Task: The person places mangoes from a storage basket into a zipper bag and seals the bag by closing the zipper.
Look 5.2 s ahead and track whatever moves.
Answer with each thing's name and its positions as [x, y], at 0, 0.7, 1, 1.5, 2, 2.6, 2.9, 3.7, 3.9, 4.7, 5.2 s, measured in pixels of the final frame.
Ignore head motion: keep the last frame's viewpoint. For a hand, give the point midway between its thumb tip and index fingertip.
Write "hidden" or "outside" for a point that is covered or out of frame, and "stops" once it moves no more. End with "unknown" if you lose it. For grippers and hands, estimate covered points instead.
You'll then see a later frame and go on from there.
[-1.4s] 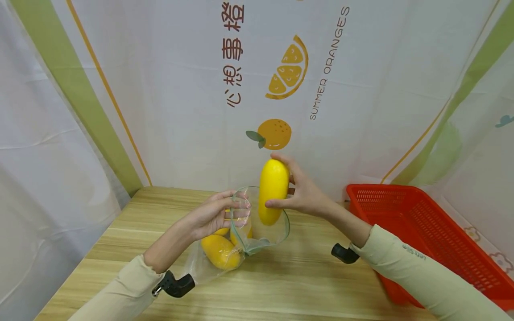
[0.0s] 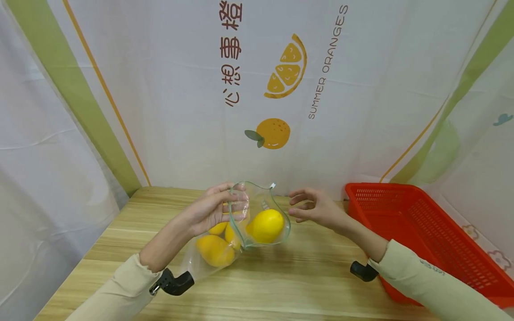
bright yellow mango: [266, 226] [267, 221] [271, 206] [267, 217] [256, 232] [255, 233] [255, 231] [254, 230] [252, 230] [252, 228] [253, 235]
clear zipper bag with mangoes: [238, 232] [240, 228] [253, 215] [264, 215] [265, 216] [265, 218] [264, 219] [262, 216] [260, 214] stops
left hand: [238, 194] [236, 191] [233, 174] [236, 170] [253, 154] [279, 160] [279, 167] [256, 157] [252, 155] [230, 156] [211, 168]
right hand: [285, 206] [287, 209] [288, 176] [286, 168] [286, 174] [285, 179] [287, 184] [279, 218] [272, 227] [284, 209] [324, 186]

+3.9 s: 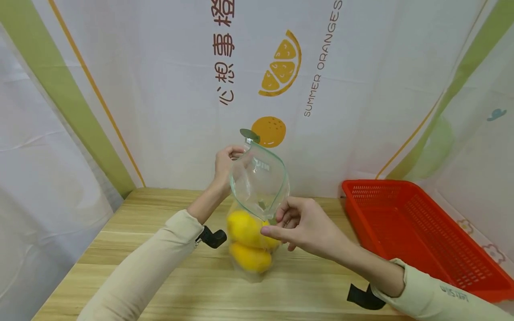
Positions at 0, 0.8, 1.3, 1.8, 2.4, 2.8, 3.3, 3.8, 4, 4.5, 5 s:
bright yellow mango: [248, 230] [248, 228] [249, 236] [272, 236] stops
clear zipper bag with mangoes: [256, 214] [253, 210] [254, 213] [267, 212] [267, 214] [269, 216] stops
left hand: [247, 154] [225, 155] [206, 168] [219, 167] [228, 163] [236, 165] [245, 170] [246, 170] [246, 171] [243, 171] [241, 170]
right hand: [268, 227] [281, 209] [320, 184] [325, 164] [308, 145] [274, 156] [253, 165] [246, 167] [246, 167] [247, 168] [251, 170]

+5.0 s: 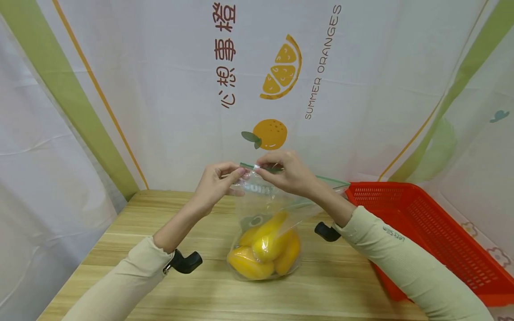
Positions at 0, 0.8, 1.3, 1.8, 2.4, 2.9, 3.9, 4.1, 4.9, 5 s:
right hand: [252, 172] [258, 172] [261, 173] [264, 173] [265, 174] [265, 173] [266, 175] stops

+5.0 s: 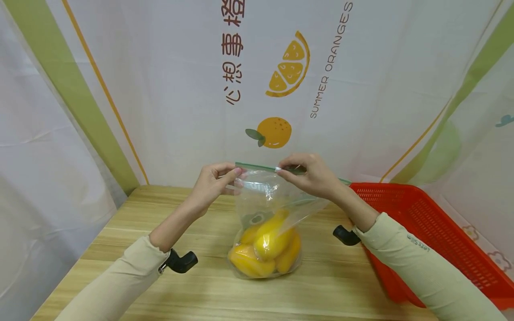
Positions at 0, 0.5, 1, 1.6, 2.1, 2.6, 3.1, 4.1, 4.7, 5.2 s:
left hand: [239, 172] [239, 173] [239, 172] [238, 173] [237, 172] [235, 166] [233, 162] [228, 165] stops
right hand: [274, 173] [276, 174] [278, 174] [282, 174] [285, 174] [287, 168] [287, 164] [291, 165] stops

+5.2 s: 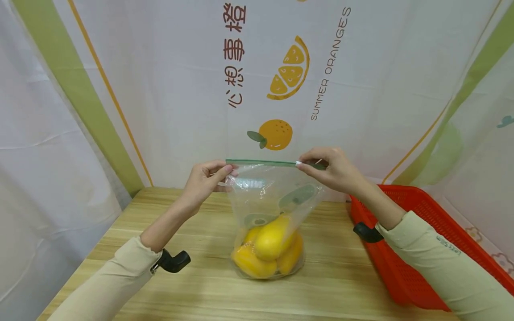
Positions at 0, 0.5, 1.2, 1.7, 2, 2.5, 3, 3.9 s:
right hand: [294, 167] [296, 167] [299, 167] [300, 167] [301, 168] [304, 168] [307, 167] [312, 169]

